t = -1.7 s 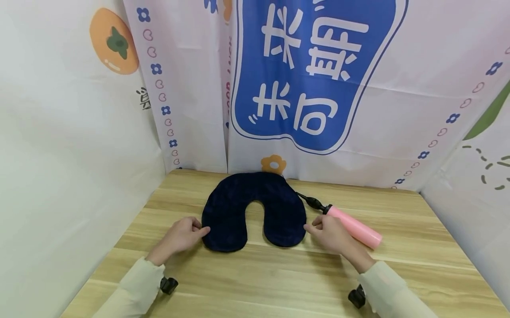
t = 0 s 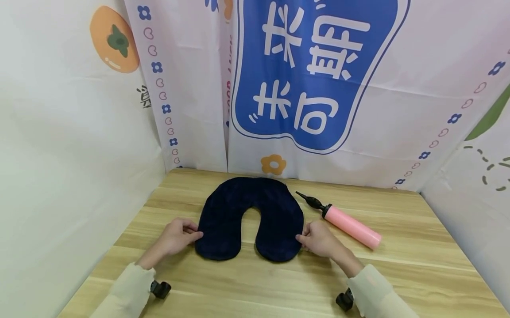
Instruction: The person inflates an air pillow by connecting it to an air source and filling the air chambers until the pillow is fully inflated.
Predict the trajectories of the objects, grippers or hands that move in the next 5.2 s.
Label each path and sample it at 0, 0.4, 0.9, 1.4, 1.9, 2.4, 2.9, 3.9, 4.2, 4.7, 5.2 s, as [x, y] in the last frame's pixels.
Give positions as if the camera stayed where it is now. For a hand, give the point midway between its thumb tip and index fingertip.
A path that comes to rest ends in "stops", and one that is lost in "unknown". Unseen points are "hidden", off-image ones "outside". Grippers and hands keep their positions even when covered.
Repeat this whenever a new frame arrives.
navy U-shaped inflatable neck pillow: [251, 194] [253, 196] [255, 196] [264, 197] [264, 200] [275, 212] [278, 219] [279, 231] [280, 232] [279, 230] [277, 226]
left hand: [195, 232] [189, 234] [189, 233] [192, 214] [192, 227] [202, 210] [206, 247] [203, 227] [194, 242] [192, 233] [195, 210]
right hand: [293, 241] [293, 250] [295, 236] [288, 255] [294, 235] [283, 262] [297, 226] [294, 242] [294, 217] [291, 207] [302, 210]

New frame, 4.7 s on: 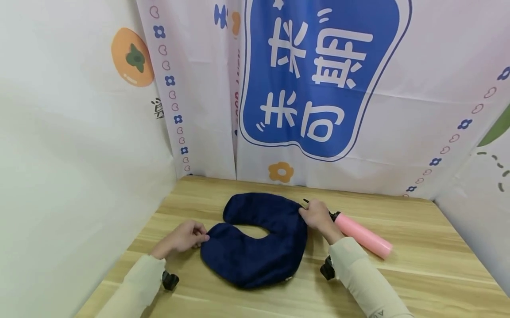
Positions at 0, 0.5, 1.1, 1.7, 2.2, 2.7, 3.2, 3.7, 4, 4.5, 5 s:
navy U-shaped inflatable neck pillow: [286, 236] [284, 232] [284, 230] [282, 231] [282, 231] [282, 232] [281, 230] [281, 230] [281, 229] [280, 229] [273, 233]
left hand: [201, 238] [204, 215] [239, 243] [262, 265] [262, 266] [261, 267] [260, 263] [260, 259] [259, 258] [257, 259] [242, 257]
right hand: [298, 213] [309, 217] [299, 249] [271, 270] [267, 268] [269, 267] [270, 264] [271, 262] [270, 260] [272, 260] [284, 250]

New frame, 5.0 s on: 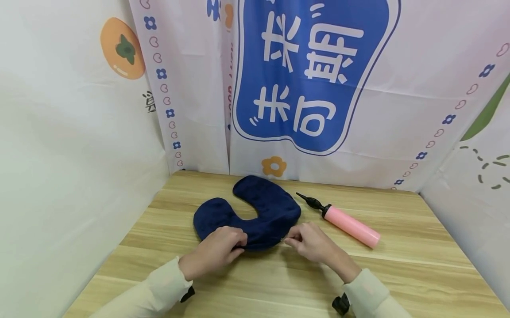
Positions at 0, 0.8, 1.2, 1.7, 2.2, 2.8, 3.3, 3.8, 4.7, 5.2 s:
navy U-shaped inflatable neck pillow: [266, 226] [260, 225] [258, 228] [253, 232] [249, 236] [247, 237] [250, 240] [250, 243] [245, 244] [246, 243]
left hand: [236, 250] [253, 238] [247, 241] [253, 246] [258, 239] [255, 244] [251, 253] [237, 261] [231, 238] [229, 236]
right hand: [277, 242] [264, 243] [273, 240] [277, 237] [278, 241] [288, 232] [287, 235] [272, 241] [269, 227] [267, 227]

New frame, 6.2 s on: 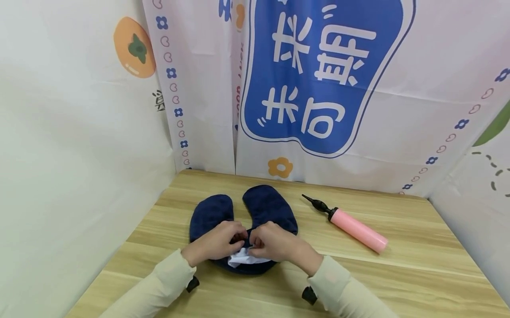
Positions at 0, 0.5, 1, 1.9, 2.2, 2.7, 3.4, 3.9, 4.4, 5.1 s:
navy U-shaped inflatable neck pillow: [250, 245] [250, 245] [250, 244] [255, 241] [256, 238] [257, 229] [255, 223] [258, 223] stops
pink hand pump with black nozzle: [351, 226] [351, 226] [351, 226] [351, 226] [351, 226] [352, 226] [348, 223] [342, 214] [332, 217] [327, 225]
left hand: [240, 241] [241, 243] [245, 242] [254, 236] [255, 233] [257, 219] [258, 213] [261, 212] [263, 211] [266, 212]
right hand: [242, 249] [242, 257] [243, 243] [281, 236] [326, 228] [351, 230] [348, 225] [344, 216] [336, 221] [332, 230]

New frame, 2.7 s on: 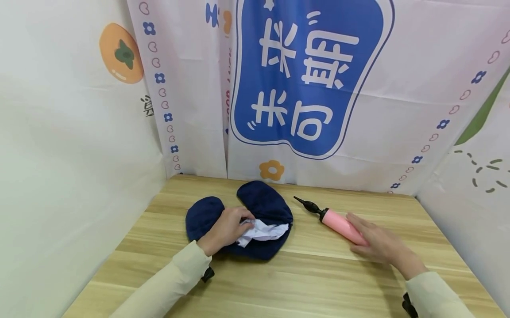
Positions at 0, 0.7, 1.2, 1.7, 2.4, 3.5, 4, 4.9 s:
pink hand pump with black nozzle: [343, 226] [338, 223] [331, 214] [320, 217] [316, 226] [314, 238] [312, 241] [311, 245]
left hand: [249, 222] [250, 216] [252, 215] [255, 214] [257, 215] [257, 216] [256, 215] [256, 219]
right hand: [341, 230] [338, 225] [333, 217] [325, 221] [322, 230] [320, 243] [318, 248] [316, 251]

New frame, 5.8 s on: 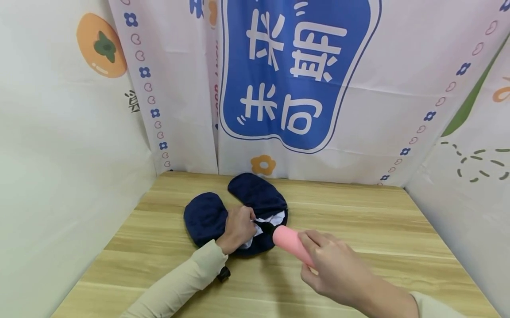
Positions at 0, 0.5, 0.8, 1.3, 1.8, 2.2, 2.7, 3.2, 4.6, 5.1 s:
navy U-shaped inflatable neck pillow: [247, 230] [245, 230] [245, 230] [245, 232] [244, 231] [241, 226] [235, 219] stops
pink hand pump with black nozzle: [292, 244] [299, 244] [306, 242] [308, 240] [298, 241] [294, 241] [276, 238] [278, 240] [305, 256] [271, 241]
left hand: [246, 223] [246, 223] [247, 224] [243, 224] [240, 224] [239, 217] [226, 209] [242, 225] [248, 207] [248, 212]
right hand: [295, 249] [302, 248] [310, 245] [312, 242] [299, 244] [295, 244] [278, 243] [279, 245] [311, 268] [273, 248]

